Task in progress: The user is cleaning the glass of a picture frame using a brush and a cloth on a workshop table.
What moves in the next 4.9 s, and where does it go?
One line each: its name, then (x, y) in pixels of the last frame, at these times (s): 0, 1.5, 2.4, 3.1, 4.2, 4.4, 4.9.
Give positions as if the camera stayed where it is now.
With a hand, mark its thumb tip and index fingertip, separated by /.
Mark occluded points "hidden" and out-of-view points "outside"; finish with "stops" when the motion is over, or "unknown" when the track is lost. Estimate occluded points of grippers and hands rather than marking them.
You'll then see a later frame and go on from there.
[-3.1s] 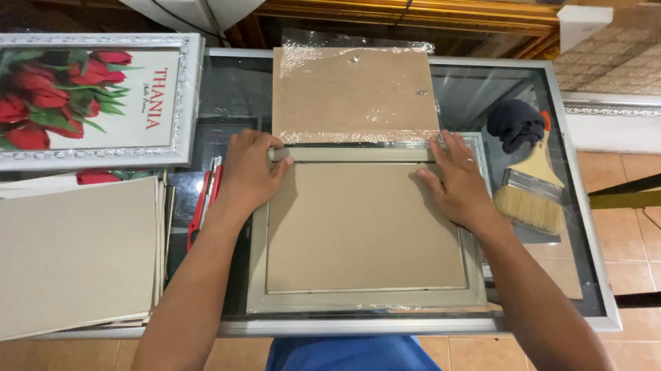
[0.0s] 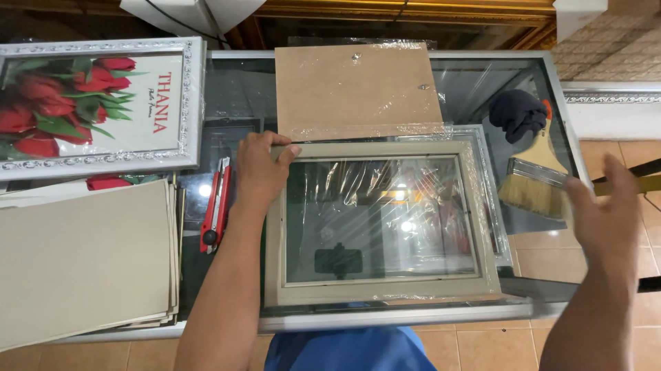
wide paintbrush with orange-tipped handle: (538, 170) (512, 151) (393, 227) (381, 292) (339, 315) (341, 183) (364, 241)
left hand: (293, 151)/(286, 147) (282, 147)/(283, 139) (279, 147)/(282, 139) (280, 146)/(283, 139) (276, 144)/(281, 138) (264, 140)/(274, 127) (281, 144)/(283, 135)
right hand: (581, 191)/(607, 169) (481, 198)/(499, 137) (411, 244)/(399, 226) (398, 289)/(392, 287) (356, 322)/(339, 310) (350, 210)/(336, 191) (372, 240)/(357, 228)

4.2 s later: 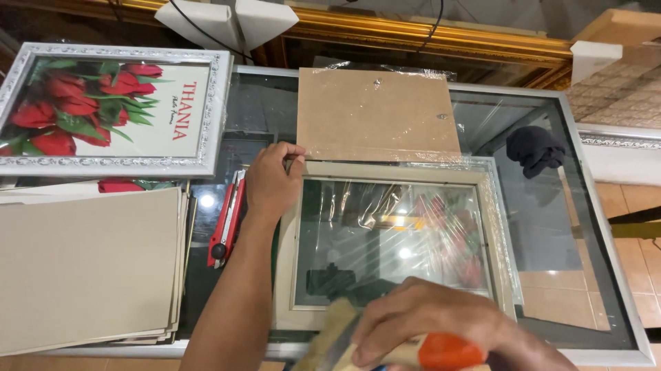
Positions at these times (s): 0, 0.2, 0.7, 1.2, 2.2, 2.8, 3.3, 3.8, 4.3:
wide paintbrush with orange-tipped handle: (362, 348) (369, 206) (391, 270) (410, 185) (488, 221) (541, 244) (419, 266) (501, 303) (465, 275)
right hand: (380, 357)/(361, 341) (375, 235)/(361, 213) (398, 268)/(381, 254) (410, 180)/(409, 171) (484, 218)/(482, 212) (522, 247)/(519, 227) (415, 271)/(407, 246) (513, 305)/(486, 289) (457, 289)/(441, 268)

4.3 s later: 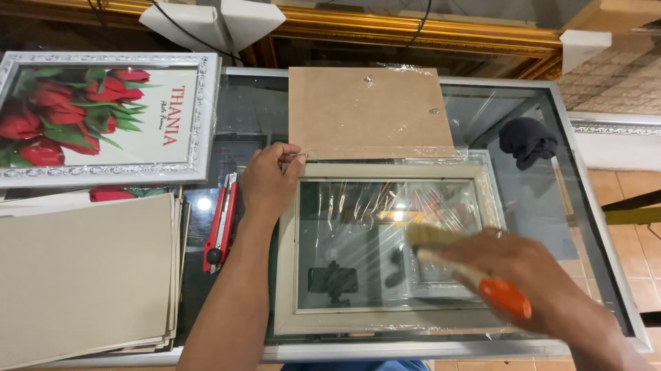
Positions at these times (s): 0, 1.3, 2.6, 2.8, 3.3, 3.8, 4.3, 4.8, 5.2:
wide paintbrush with orange-tipped handle: (463, 268) (363, 271) (325, 217) (351, 195) (470, 172) (326, 186) (472, 206) (358, 210) (254, 265)
left hand: (299, 162)/(296, 154) (303, 160)/(298, 153) (319, 201)/(318, 174) (343, 192)/(329, 167) (480, 171)/(475, 158) (327, 183)/(332, 176) (467, 209)/(464, 199) (356, 209)/(355, 195) (254, 276)/(244, 277)
right hand: (456, 282)/(439, 262) (371, 283)/(354, 264) (479, 152)/(468, 157) (481, 147)/(459, 158) (512, 141)/(464, 147) (477, 146)/(459, 156) (511, 140)/(462, 155) (501, 140)/(467, 155) (495, 138)/(469, 156)

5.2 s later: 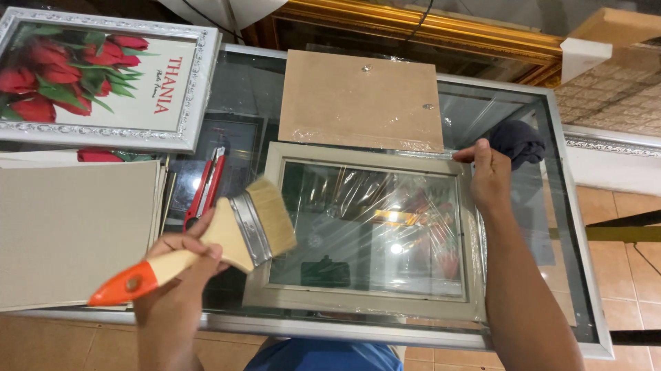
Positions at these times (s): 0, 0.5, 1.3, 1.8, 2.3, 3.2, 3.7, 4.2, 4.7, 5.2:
wide paintbrush with orange-tipped handle: (222, 240) (428, 219) (302, 227) (302, 251) (307, 204) (384, 231) (416, 204) (461, 145) (464, 123) (455, 183)
left hand: (221, 251)/(210, 251) (429, 228)/(424, 217) (305, 234)/(303, 224) (300, 253)/(306, 240) (303, 180)/(303, 162) (390, 227)/(381, 215) (420, 206)/(400, 201) (454, 162)/(456, 152) (461, 144)/(465, 126) (466, 180)/(458, 163)
right hand: (484, 142)/(458, 158) (517, 141)/(460, 146) (483, 141)/(454, 150) (480, 143)/(454, 151) (475, 145)/(453, 152) (474, 145)/(451, 152) (476, 145)/(453, 152) (481, 145)/(455, 153) (501, 142)/(459, 150) (529, 143)/(459, 136)

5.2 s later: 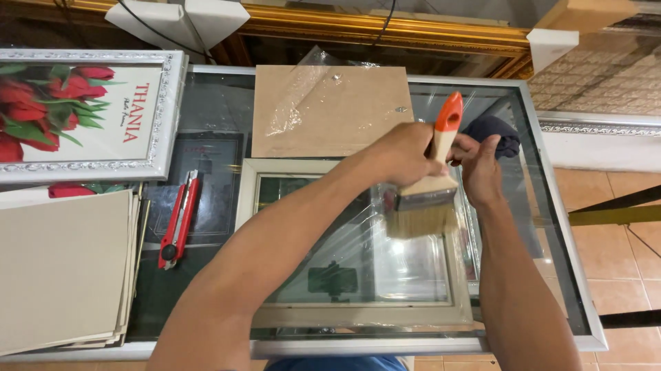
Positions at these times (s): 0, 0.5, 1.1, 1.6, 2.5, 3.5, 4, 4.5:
wide paintbrush with orange-tipped handle: (431, 180) (343, 160) (253, 154) (229, 229) (339, 233) (262, 216) (404, 196) (217, 198)
left hand: (441, 177)/(433, 160) (349, 148)/(339, 144) (267, 162)/(250, 152) (239, 233)/(222, 227) (345, 224)/(341, 225) (261, 218)/(264, 201) (396, 192)/(396, 177) (218, 196)/(220, 176)
right hand: (500, 135)/(434, 133) (459, 141)/(433, 140) (458, 139)/(433, 141) (456, 138)/(435, 142) (454, 142)/(434, 143) (452, 141)/(432, 144) (461, 139)/(433, 145) (449, 143)/(428, 148)

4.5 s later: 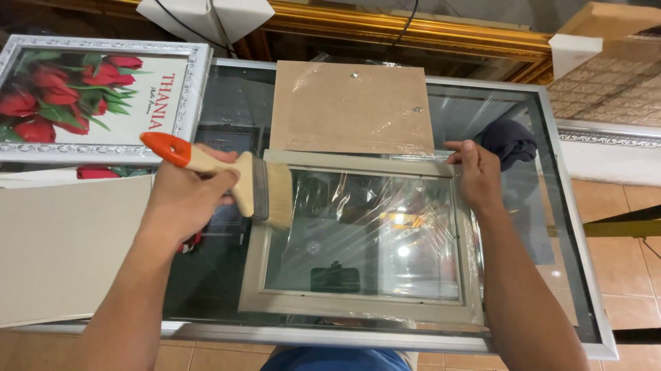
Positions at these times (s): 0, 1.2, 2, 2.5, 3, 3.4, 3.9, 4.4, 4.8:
wide paintbrush with orange-tipped handle: (238, 182) (437, 178) (424, 190) (310, 193) (499, 206) (289, 175) (482, 187) (287, 209) (305, 189)
left hand: (239, 180)/(241, 161) (273, 146)/(271, 145) (280, 150)/(274, 153) stops
right hand: (468, 142)/(446, 146) (415, 200)/(422, 162) (402, 206)/(413, 176) (290, 191)/(305, 176) (477, 210)/(485, 191) (276, 181)/(286, 164) (465, 196)/(473, 179) (299, 225)/(271, 205) (305, 201)/(295, 188)

